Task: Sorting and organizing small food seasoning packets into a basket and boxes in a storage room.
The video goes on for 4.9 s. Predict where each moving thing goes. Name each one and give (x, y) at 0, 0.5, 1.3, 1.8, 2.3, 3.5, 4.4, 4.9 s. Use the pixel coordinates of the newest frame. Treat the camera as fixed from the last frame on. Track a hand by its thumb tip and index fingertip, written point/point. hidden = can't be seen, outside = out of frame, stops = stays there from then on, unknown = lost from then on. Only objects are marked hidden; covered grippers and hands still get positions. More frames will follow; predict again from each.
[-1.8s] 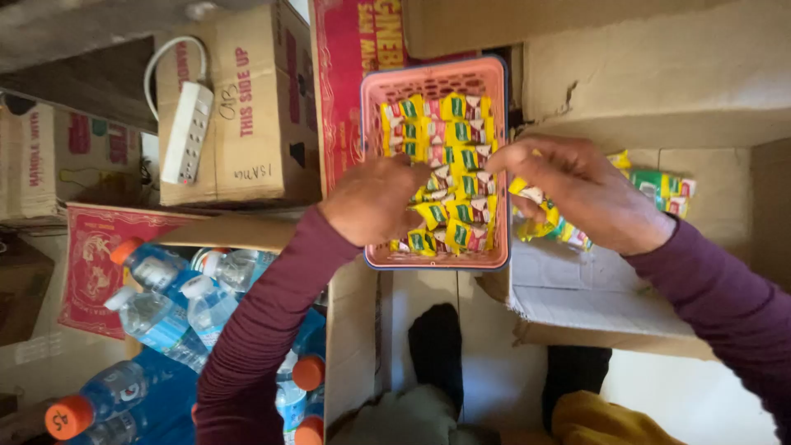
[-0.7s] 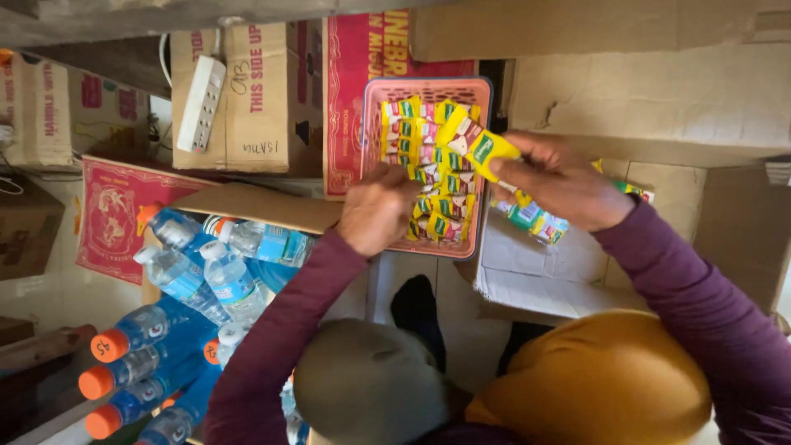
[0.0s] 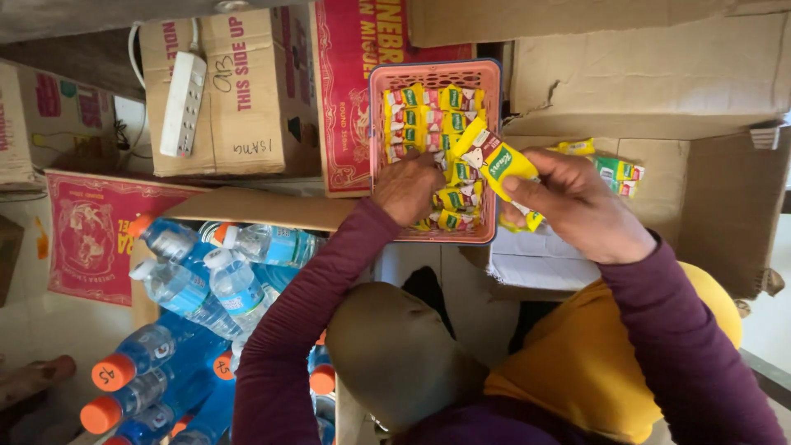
yellow Knorr seasoning packet strip: (501, 167) (502, 148) (502, 149) (497, 150) (498, 151) (481, 157) (465, 201) (464, 201)
left hand: (423, 200)/(439, 189) (426, 195)/(438, 183) (425, 190)/(442, 185) (432, 214)/(437, 207) (443, 215)/(442, 218) (419, 167)/(436, 158) (456, 204)/(461, 196) (459, 200)/(459, 199)
right hand: (508, 186)/(492, 192) (489, 173)/(505, 162) (492, 174)/(500, 160) (492, 175)/(506, 170) (492, 176)/(502, 169) (498, 175)/(493, 161) (473, 213)/(472, 202) (471, 207)/(468, 205)

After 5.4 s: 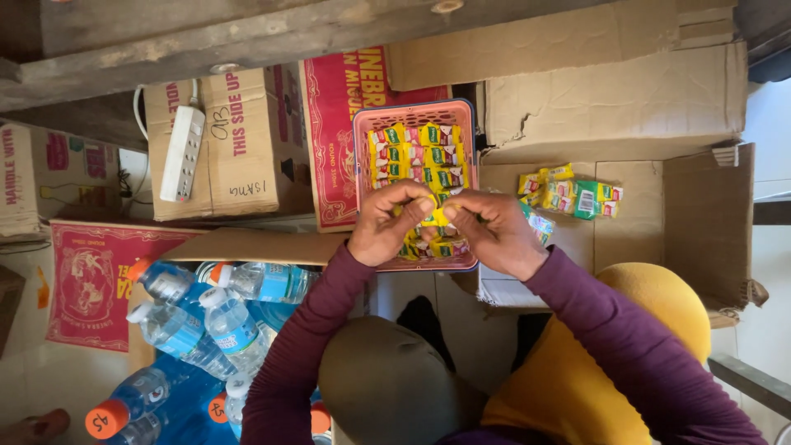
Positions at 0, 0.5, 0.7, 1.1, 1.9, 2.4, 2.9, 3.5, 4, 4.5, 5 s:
yellow Knorr seasoning packet strip: (439, 210) (448, 216) (446, 224) (456, 266) (463, 267) (491, 232) (496, 190) (500, 184) (500, 186) (507, 174) (524, 154)
single yellow Knorr packet: hidden (434, 215) (437, 222) (451, 262) (458, 264) (416, 217) (413, 180) (402, 174) (405, 174) (399, 173) (405, 181)
left hand: (427, 204)/(432, 206) (438, 229)/(439, 217) (436, 237)/(437, 233) (447, 285)/(446, 277) (449, 283)/(444, 275) (393, 240)/(406, 228) (379, 200)/(414, 183) (379, 196)/(388, 201) (376, 200)/(391, 200) (384, 200)/(388, 211) (384, 199)/(385, 202)
right hand: (448, 214)/(443, 212) (450, 231)/(454, 223) (453, 239)/(447, 230) (465, 279)/(463, 273) (469, 284)/(469, 280) (476, 262)/(470, 257) (487, 203)/(484, 197) (490, 199)/(485, 196) (489, 200)/(482, 196) (500, 201)/(484, 172) (508, 178)/(508, 137)

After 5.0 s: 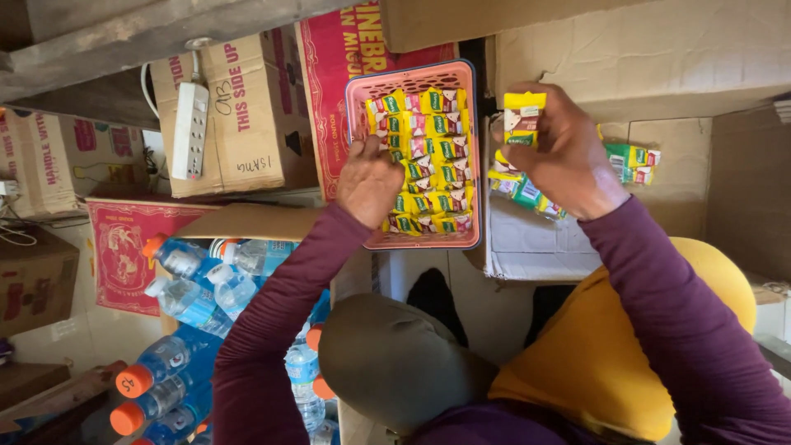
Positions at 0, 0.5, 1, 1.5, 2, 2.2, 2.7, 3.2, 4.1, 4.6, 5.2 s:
yellow Knorr seasoning packet strip: (522, 124) (510, 130) (457, 171) (458, 195) (455, 202) (452, 199) (455, 185) (454, 244) (485, 166) stops
single yellow Knorr packet: hidden hidden hidden hidden hidden hidden (427, 187) (435, 247) (400, 137) (397, 131) (395, 129)
left hand: (383, 176)/(383, 180) (379, 191)/(403, 191) (455, 168)/(458, 149) (445, 196)/(446, 181) (448, 201)/(448, 196) (444, 194)/(446, 190) (445, 205)/(442, 181) (434, 258)/(439, 251) (376, 164)/(412, 146) (384, 150)/(391, 156) (388, 149)/(391, 153)
right hand: (504, 151)/(504, 106) (494, 154)/(488, 132) (452, 191)/(464, 98) (458, 214)/(455, 203) (461, 204)/(462, 205) (455, 204)/(463, 206) (456, 198)/(454, 186) (463, 251)/(458, 251) (462, 179)/(457, 173) stops

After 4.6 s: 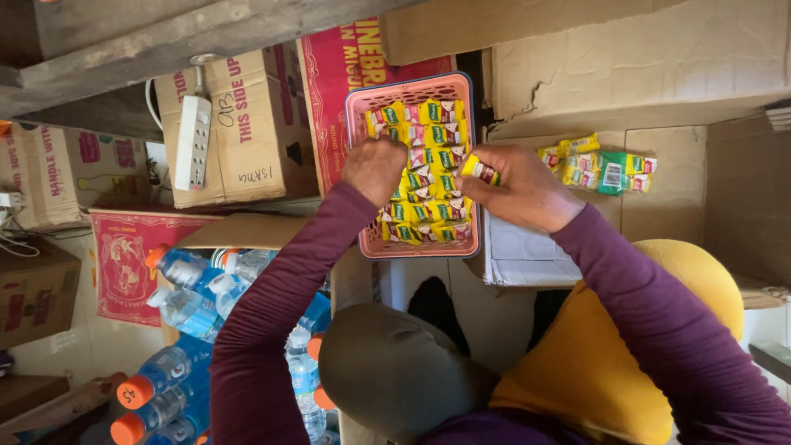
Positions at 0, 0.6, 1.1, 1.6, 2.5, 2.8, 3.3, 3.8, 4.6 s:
yellow Knorr seasoning packet strip: (480, 171) (477, 174) (480, 175) (476, 176) (461, 169) (457, 175) (456, 192) (447, 183) (445, 177)
left hand: (382, 157)/(390, 163) (386, 156)/(389, 160) (379, 161)/(386, 162) (387, 176)/(392, 181) (441, 152)/(441, 137) (436, 176)/(442, 154) (447, 190)/(447, 187) (443, 172)/(444, 170) (444, 198)/(437, 190)
right hand: (459, 185)/(454, 176) (458, 187)/(454, 176) (459, 187)/(452, 173) (456, 190)/(456, 178) (460, 189)/(458, 136) (458, 190)/(451, 186) (457, 195)/(457, 192) (448, 175)/(459, 185) (453, 186)/(457, 182)

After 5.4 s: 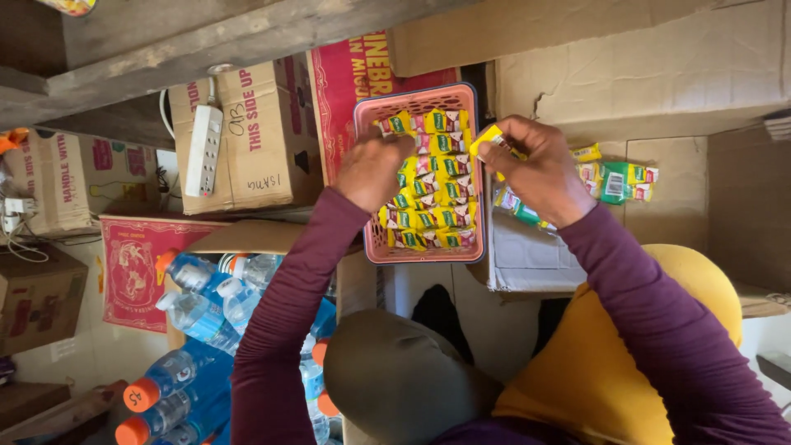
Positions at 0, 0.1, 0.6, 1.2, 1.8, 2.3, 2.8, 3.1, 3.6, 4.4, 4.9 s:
yellow Knorr seasoning packet strip: (491, 142) (488, 144) (481, 160) (452, 148) (412, 122) (412, 128) (401, 121) (392, 116) stops
green and yellow wrapped seasoning multipack: (614, 182) (614, 182) (614, 182) (614, 182) (614, 182) (614, 182) (614, 182) (614, 182) (590, 180) (529, 233) (529, 233)
short yellow seasoning packet strip: (583, 155) (583, 155) (583, 155) (583, 155) (583, 155) (583, 155) (583, 155) (583, 155) (583, 155) (578, 153) (558, 138)
left hand: (377, 165)/(404, 152) (380, 166)/(408, 154) (395, 163)/(396, 173) (449, 170)/(442, 134) (394, 140)/(399, 116) (401, 139)/(403, 133) (407, 139)/(406, 128) (448, 189)/(453, 163) (493, 266)/(507, 242) (488, 286)/(496, 269) (502, 279)/(504, 260)
right hand: (482, 149)/(480, 147) (481, 151)/(478, 149) (480, 149)/(475, 145) (474, 149)/(474, 146) (510, 113)/(508, 109) (521, 115)/(521, 111) (633, 115)/(632, 110) (608, 182)/(597, 170) (586, 212)/(606, 183) (558, 194)/(557, 171) (579, 147)/(582, 150)

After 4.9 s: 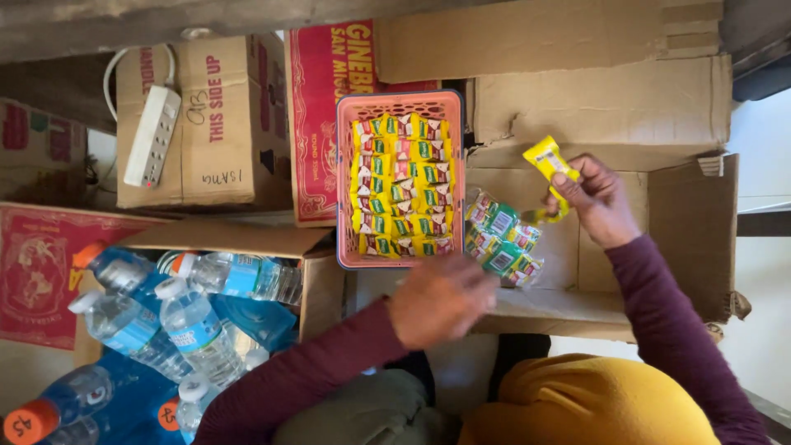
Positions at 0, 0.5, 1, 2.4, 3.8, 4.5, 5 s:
short yellow seasoning packet strip: (552, 171) (463, 169) (425, 188) (461, 220) (518, 169) (540, 170) (522, 169)
single yellow Knorr packet: hidden (440, 143) (410, 167) (426, 204) (428, 125) (442, 118) (450, 122)
left hand: (486, 306)/(489, 287) (456, 166)/(462, 136) (417, 185)/(431, 156) (440, 212)/(438, 207) (417, 128)/(421, 113) (433, 107)/(430, 82) (428, 103)/(425, 83)
right hand: (555, 181)/(557, 185) (502, 168)/(509, 167) (463, 194)/(472, 182) (452, 215)/(455, 221) (498, 148)/(489, 156) (484, 135)/(477, 126) (475, 129)/(469, 134)

